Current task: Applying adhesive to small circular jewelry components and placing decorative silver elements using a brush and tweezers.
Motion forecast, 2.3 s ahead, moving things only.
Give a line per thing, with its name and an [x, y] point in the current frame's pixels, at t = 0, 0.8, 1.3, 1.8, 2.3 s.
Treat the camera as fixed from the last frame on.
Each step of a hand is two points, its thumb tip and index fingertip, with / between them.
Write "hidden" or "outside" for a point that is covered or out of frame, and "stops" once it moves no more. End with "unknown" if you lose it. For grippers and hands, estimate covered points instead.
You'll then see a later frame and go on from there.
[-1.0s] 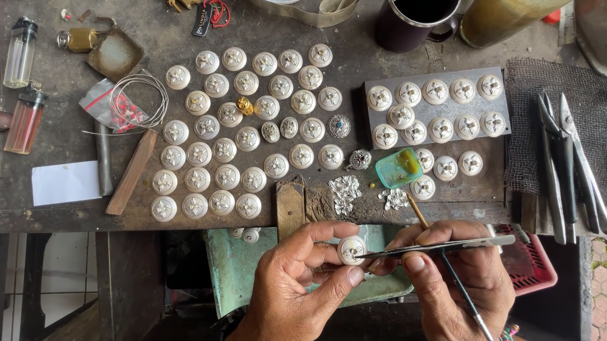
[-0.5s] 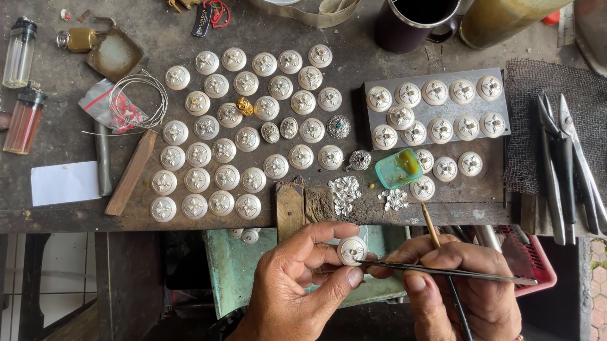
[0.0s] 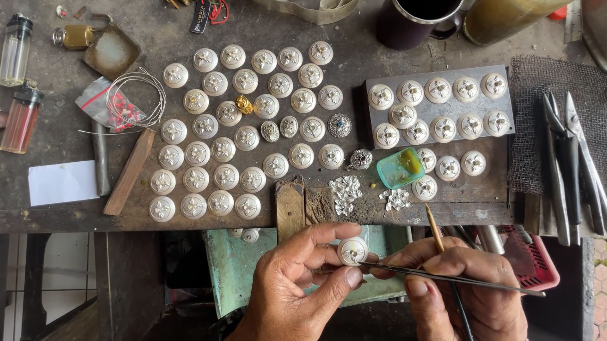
metal tweezers: [451, 278] [449, 278] [500, 284] [492, 223] [464, 219]
thin brush with black handle: [451, 277] [447, 274] [492, 265] [491, 228] [467, 220]
right hand: [415, 278]/[434, 269] [412, 278]/[431, 268] [457, 270]/[475, 263] [455, 216]/[469, 209] [434, 211]/[443, 204]

